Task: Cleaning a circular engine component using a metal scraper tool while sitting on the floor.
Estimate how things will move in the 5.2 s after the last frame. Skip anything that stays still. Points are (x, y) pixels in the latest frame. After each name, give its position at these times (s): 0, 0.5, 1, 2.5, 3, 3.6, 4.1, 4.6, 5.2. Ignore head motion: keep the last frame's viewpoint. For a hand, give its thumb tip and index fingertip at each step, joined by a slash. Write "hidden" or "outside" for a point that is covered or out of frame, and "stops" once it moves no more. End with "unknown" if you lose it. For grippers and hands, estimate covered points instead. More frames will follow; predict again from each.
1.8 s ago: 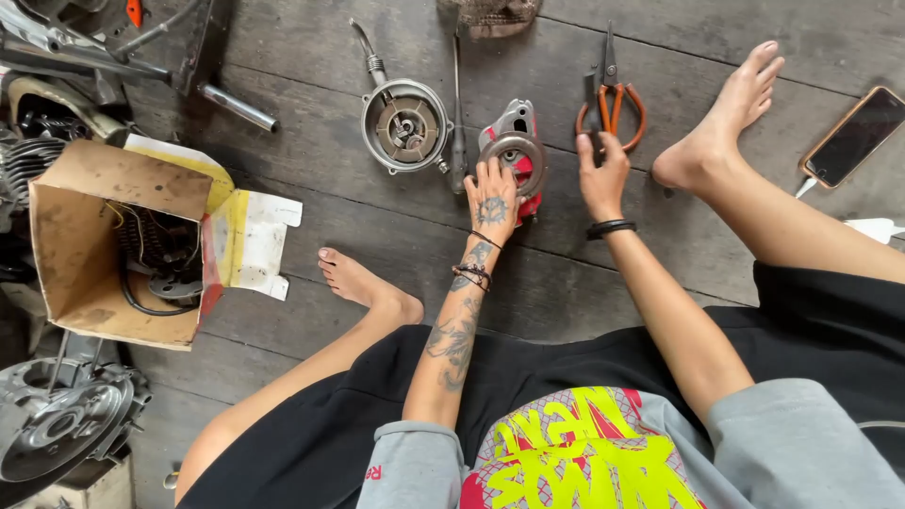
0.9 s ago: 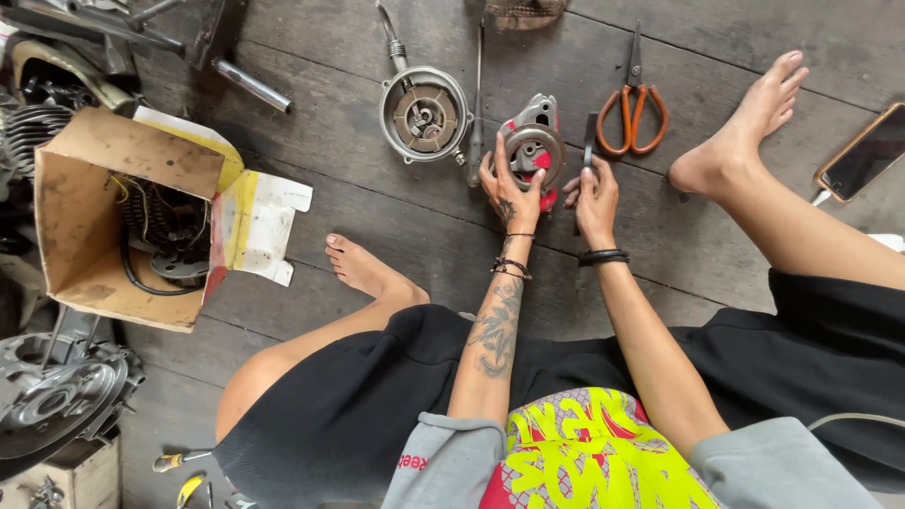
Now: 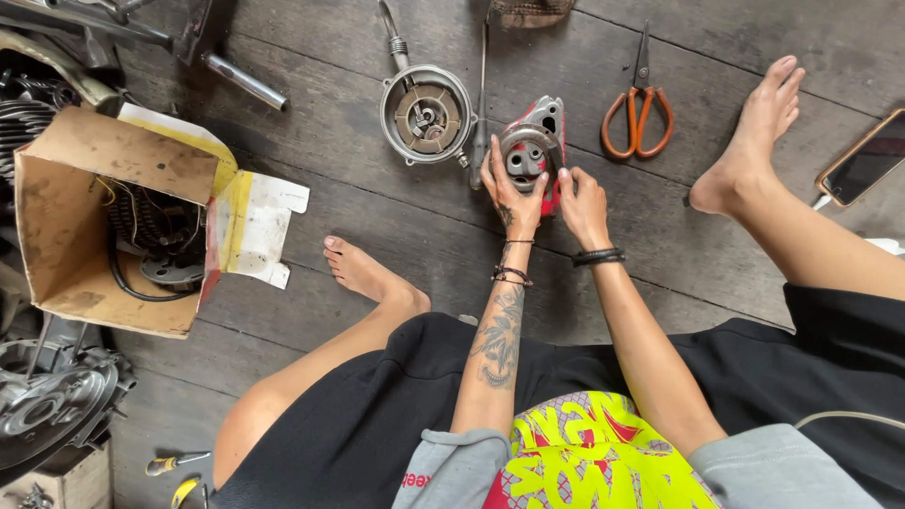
black-handled scraper brush: (560, 170) (565, 162) (562, 158) (553, 145) (562, 166) (581, 181) (577, 162) (569, 151) (576, 134)
right hand: (564, 170)/(564, 192) (568, 166)/(567, 179) (565, 163)/(563, 180) (552, 146)/(553, 162) (564, 173)/(567, 184) (574, 177)/(576, 192) (577, 159)/(577, 172) (567, 150)/(573, 158) (547, 130)/(553, 129)

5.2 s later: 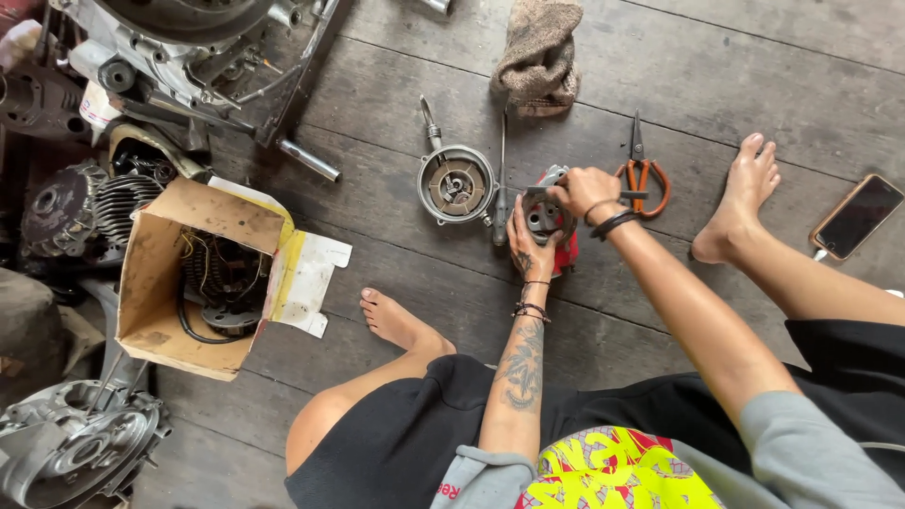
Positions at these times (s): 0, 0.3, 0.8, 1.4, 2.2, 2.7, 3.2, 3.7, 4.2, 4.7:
black-handled scraper brush: (580, 194) (588, 207) (571, 220) (576, 229) (582, 233) (581, 233) (581, 230) (589, 221) (578, 221) (591, 248)
right hand: (553, 191)/(559, 190) (589, 201)/(593, 214) (568, 224)/(566, 242) (579, 228)/(584, 217) (578, 237)/(580, 234) (578, 237)/(581, 234) (577, 235)/(580, 232) (580, 226)/(582, 222) (570, 225)/(572, 220) (584, 251)/(585, 246)

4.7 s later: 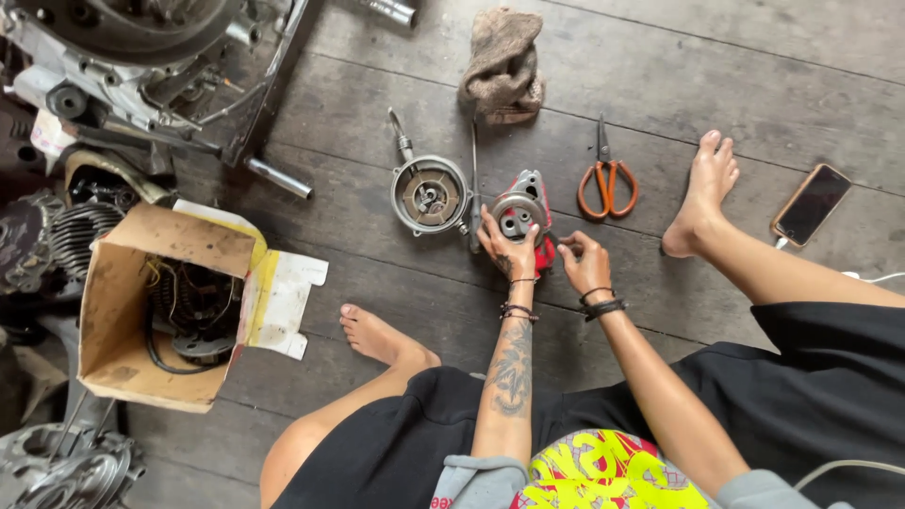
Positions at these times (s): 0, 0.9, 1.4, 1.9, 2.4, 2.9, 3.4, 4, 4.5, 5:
black-handled scraper brush: (567, 246) (569, 217) (563, 216) (563, 222) (561, 233) (558, 230) (560, 230) (563, 222) (559, 218) (563, 208)
left hand: (540, 228)/(486, 205) (510, 229)/(480, 211) (534, 232)/(488, 201) stops
right hand: (561, 250)/(561, 244) (559, 224)/(559, 217) (556, 221)/(559, 215) (559, 230)/(562, 224) (554, 238)/(556, 234) (551, 234)/(554, 230) (552, 233)/(556, 230) (555, 223)/(559, 220) (549, 216)/(551, 212) (556, 209)/(558, 206)

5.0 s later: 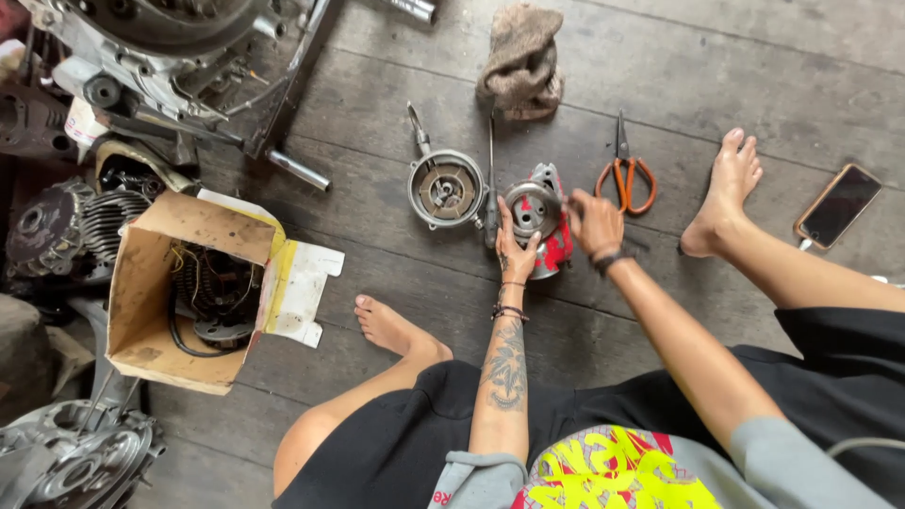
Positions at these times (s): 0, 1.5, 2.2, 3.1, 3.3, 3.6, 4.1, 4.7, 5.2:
circular metal ring plate: (530, 213) (521, 213) (515, 198) (479, 241) (514, 261) (587, 344) (618, 335) (610, 338) (617, 335)
black-handled scraper brush: (574, 208) (557, 204) (594, 192) (638, 197) (655, 245) (816, 196) outside (881, 357) outside
left hand: (540, 235)/(503, 201) (533, 234)/(493, 202) (530, 221)/(490, 199) (402, 270)/(444, 276) (439, 290)/(472, 206) (501, 386)/(555, 220) (548, 315)/(609, 288) (550, 316)/(594, 312) (560, 307)/(607, 292)
right hand: (567, 209)/(570, 206) (551, 207)/(555, 204) (588, 191)/(589, 183) (613, 208)/(601, 155) (627, 258)/(608, 229) (698, 256)/(718, 221) (646, 430)/(691, 397) (630, 473)/(685, 463) (661, 456)/(717, 422)

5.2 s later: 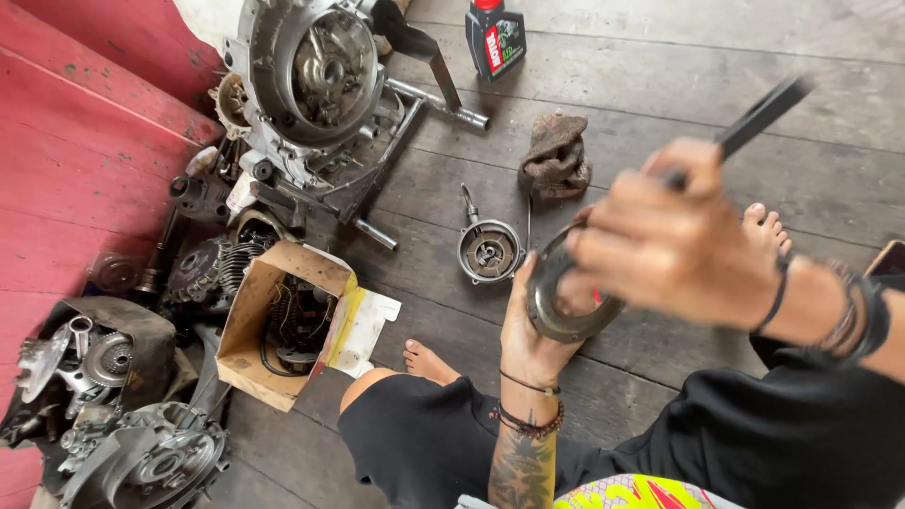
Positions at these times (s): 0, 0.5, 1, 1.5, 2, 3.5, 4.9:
circular metal ring plate: (574, 283) (565, 279) (560, 275) (522, 270) (475, 260) (449, 300) (451, 289)
black-handled scraper brush: (686, 174) (688, 174) (668, 205) (636, 225) (573, 211) (554, 252) (579, 244)
left hand: (532, 258)/(565, 248) (530, 253)/(568, 213) (522, 254)/(559, 208) (447, 269)/(517, 192) (424, 288)/(406, 219) (395, 357)/(389, 249) (396, 331)/(405, 235)
right hand: (538, 260)/(576, 248) (538, 262)/(586, 257) (541, 280)/(571, 279) (550, 310)/(561, 289) (562, 239)/(540, 225) (574, 275)/(537, 232) (573, 267)/(555, 260)

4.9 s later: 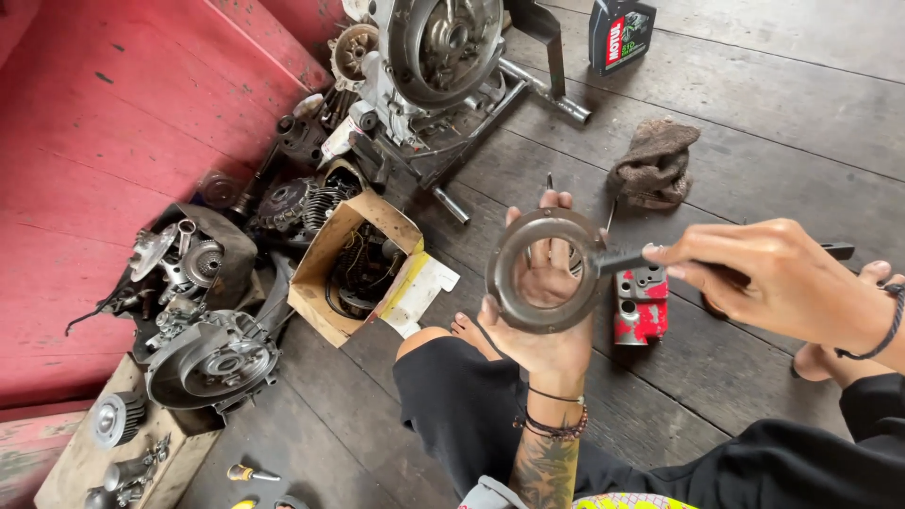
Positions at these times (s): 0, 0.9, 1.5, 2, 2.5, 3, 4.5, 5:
circular metal ring plate: (547, 270) (620, 290) (640, 287) stops
black-handled scraper brush: (693, 257) (708, 255) (684, 295) (674, 327) (675, 328) (673, 327) (664, 293) (673, 304)
left hand: (488, 296)/(511, 209) (593, 274)/(597, 280) (661, 309)/(612, 265) (653, 309)/(616, 270) (653, 317)/(619, 277) (651, 316)/(617, 277) stops
right hand: (679, 280)/(661, 268) (728, 273)/(707, 245) (685, 305)/(686, 295) (677, 332)/(668, 351) (679, 332)/(670, 354) (675, 332)/(669, 354) (666, 295)/(660, 315) (676, 306)/(673, 328)

